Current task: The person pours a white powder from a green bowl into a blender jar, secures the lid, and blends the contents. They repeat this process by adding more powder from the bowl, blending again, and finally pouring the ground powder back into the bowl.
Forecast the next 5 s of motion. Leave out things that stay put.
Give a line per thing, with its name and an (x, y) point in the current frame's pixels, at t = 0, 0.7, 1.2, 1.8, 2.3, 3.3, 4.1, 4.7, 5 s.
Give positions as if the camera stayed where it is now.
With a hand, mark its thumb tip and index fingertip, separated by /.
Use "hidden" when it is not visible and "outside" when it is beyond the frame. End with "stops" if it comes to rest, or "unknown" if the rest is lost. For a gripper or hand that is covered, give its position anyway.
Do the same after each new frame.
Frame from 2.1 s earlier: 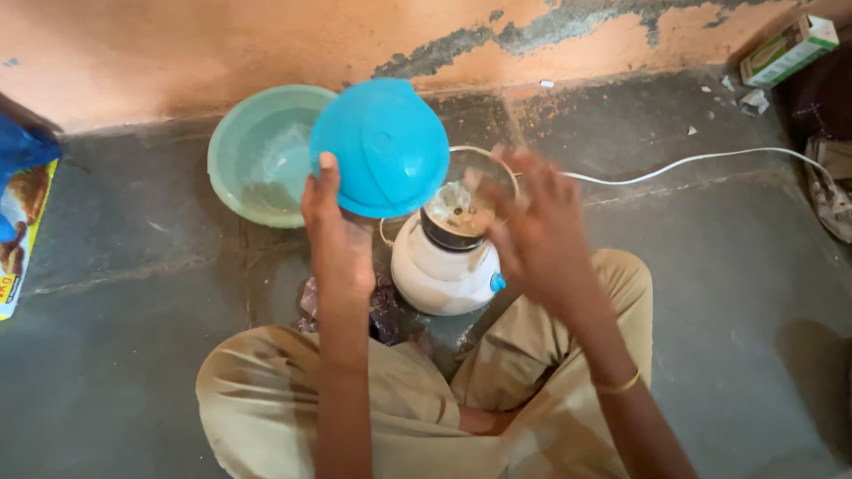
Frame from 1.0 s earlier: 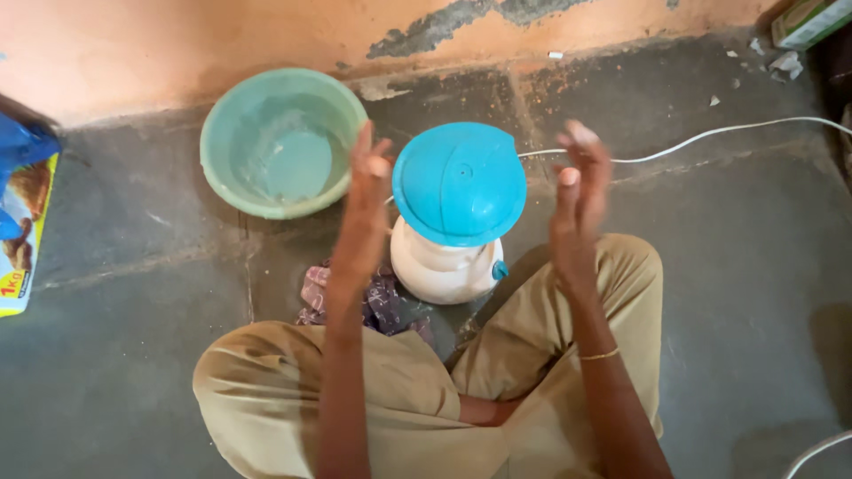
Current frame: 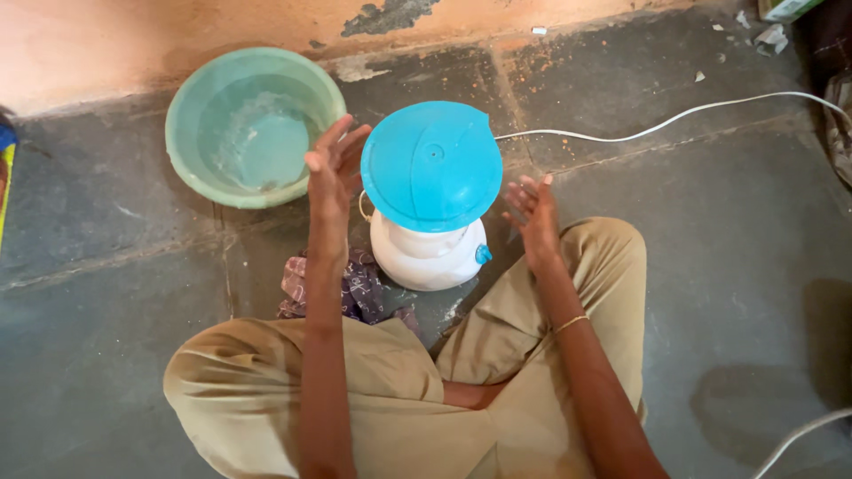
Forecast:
blue plastic lid: (431, 165) (432, 169) (322, 124) outside outside outside outside outside outside
steel blender jar: hidden hidden (441, 169) (251, 70) (259, 100) (316, 74) (289, 80) (307, 56) (352, 42)
left hand: (317, 162)/(346, 123) (455, 234)/(366, 126) (356, 182)/(248, 117) outside outside outside outside/(5, 249) outside/(8, 247) (15, 282)/(8, 250)
right hand: (550, 179)/(522, 177) (502, 183)/(497, 174) (410, 228)/(457, 133) (296, 98)/(198, 34) (268, 90)/(235, 100) (350, 102)/(294, 45) (308, 62)/(270, 76) (321, 85)/(307, 35) (352, 117)/outside

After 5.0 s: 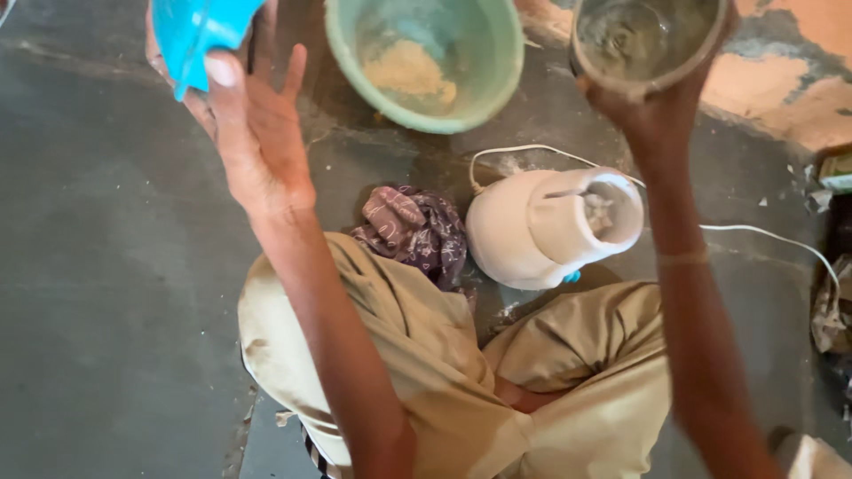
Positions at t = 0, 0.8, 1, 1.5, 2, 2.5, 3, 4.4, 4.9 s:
blue plastic lid: (200, 32) (426, 48) (428, 49) (423, 51) (407, 55) (441, 61) (691, 137) (694, 224) (606, 121)
steel blender jar: (646, 37) outside outside (823, 234) (765, 218) (805, 207) (814, 221) outside outside
left hand: (229, 81)/(174, 27) (440, 94)/(363, 20) (444, 93)/(372, 25) (442, 91)/(367, 24) (441, 94)/(331, 25) (464, 105)/(354, 23) (668, 207)/(627, 80) (660, 295)/(680, 186) (593, 199)/(561, 104)
right hand: (583, 100)/(714, 8) (609, 258)/(761, 212) (582, 251)/(709, 195) (639, 243)/(783, 216) (697, 226)/(674, 196) (676, 220)/(735, 194) (610, 230)/(665, 180) (591, 258)/(599, 247) (572, 252)/(569, 243)

